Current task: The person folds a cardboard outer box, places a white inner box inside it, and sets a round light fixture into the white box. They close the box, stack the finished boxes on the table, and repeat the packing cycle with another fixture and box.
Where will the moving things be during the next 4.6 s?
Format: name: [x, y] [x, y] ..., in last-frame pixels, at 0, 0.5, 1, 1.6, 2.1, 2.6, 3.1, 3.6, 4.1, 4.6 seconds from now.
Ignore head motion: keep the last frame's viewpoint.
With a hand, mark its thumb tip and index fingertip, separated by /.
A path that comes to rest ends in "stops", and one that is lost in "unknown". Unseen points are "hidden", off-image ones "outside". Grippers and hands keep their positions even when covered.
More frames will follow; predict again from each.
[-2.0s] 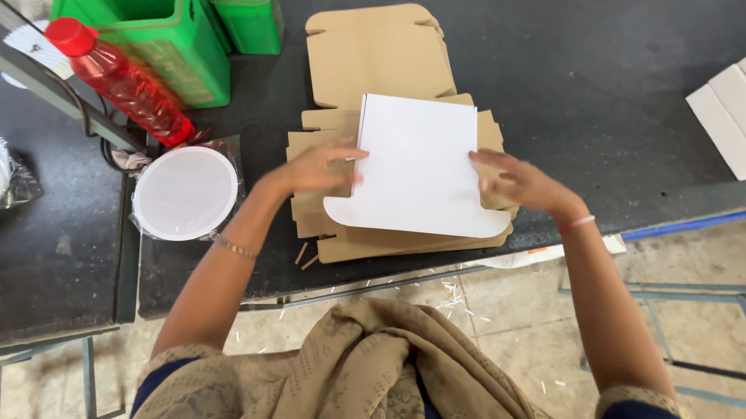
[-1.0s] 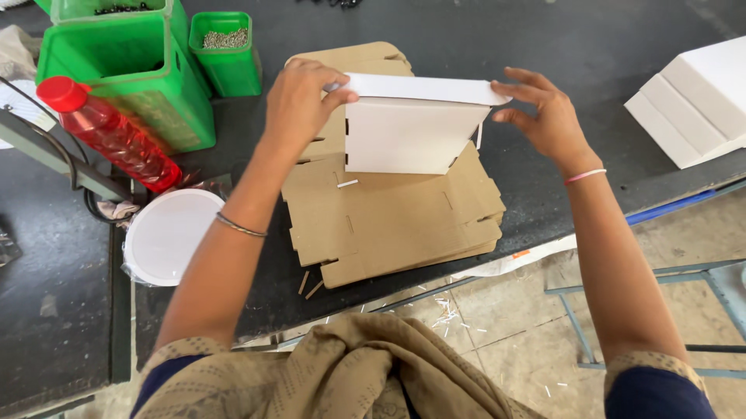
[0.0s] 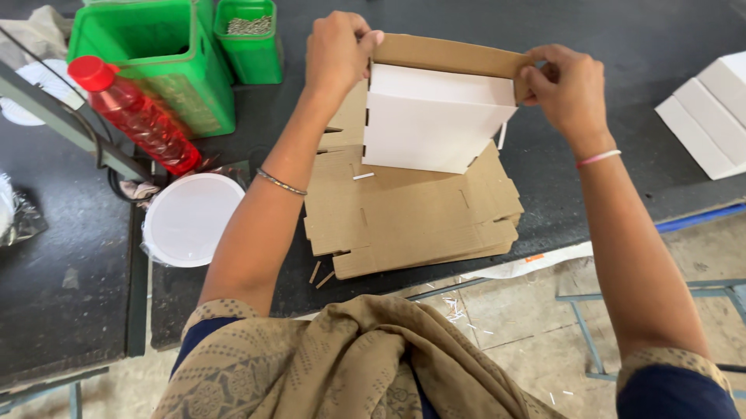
white folded cardboard box: [436, 109] [443, 111] [437, 129] [437, 123] [668, 66] outside outside [727, 74] stops
left hand: [380, 31]/[371, 45] [386, 36]/[379, 43] [384, 101]/[385, 84] [393, 115]/[382, 59] [686, 94]/[710, 48] outside outside outside [619, 173]/[623, 137] [314, 241]/[291, 222]
right hand: [527, 68]/[525, 59] [537, 73]/[537, 59] [515, 123]/[523, 100] [495, 175]/[497, 170] [567, 311]/[554, 304] [626, 352]/[617, 350] [641, 344]/[629, 344] [619, 369]/[609, 362] [596, 273]/[585, 269] [390, 192]/[412, 149]

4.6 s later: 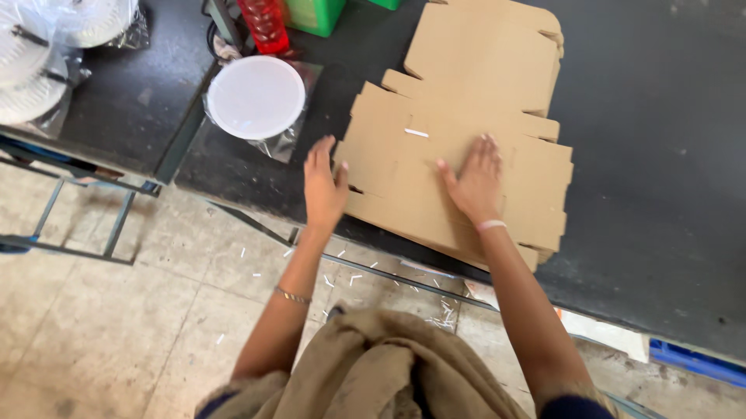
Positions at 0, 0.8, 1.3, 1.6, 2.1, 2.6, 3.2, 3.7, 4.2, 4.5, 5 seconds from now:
brown die-cut cardboard box blank: [460, 140] [461, 148] [458, 149] [478, 123] [461, 142] [457, 150] [461, 139] [460, 147] [459, 141] [461, 141] [450, 149]
left hand: [342, 166]/[330, 137] [349, 181]/[338, 160] [350, 183]/[330, 156] [344, 184]/[303, 157] [352, 199]/[352, 178] [359, 192]/[355, 164] [436, 223]/[427, 183] [426, 100]/[414, 93] [438, 128]/[444, 113] [430, 69]/[432, 92] [302, 175]/[319, 175]
right hand: [436, 160]/[481, 131] [539, 234]/[582, 225] [568, 214]/[595, 201] [578, 221]/[593, 200] [551, 245]/[559, 232] [535, 252]/[557, 226] [450, 207]/[459, 194] [515, 150]/[519, 147] [475, 140]/[488, 129] [532, 100]/[506, 125] [596, 256]/[558, 248]

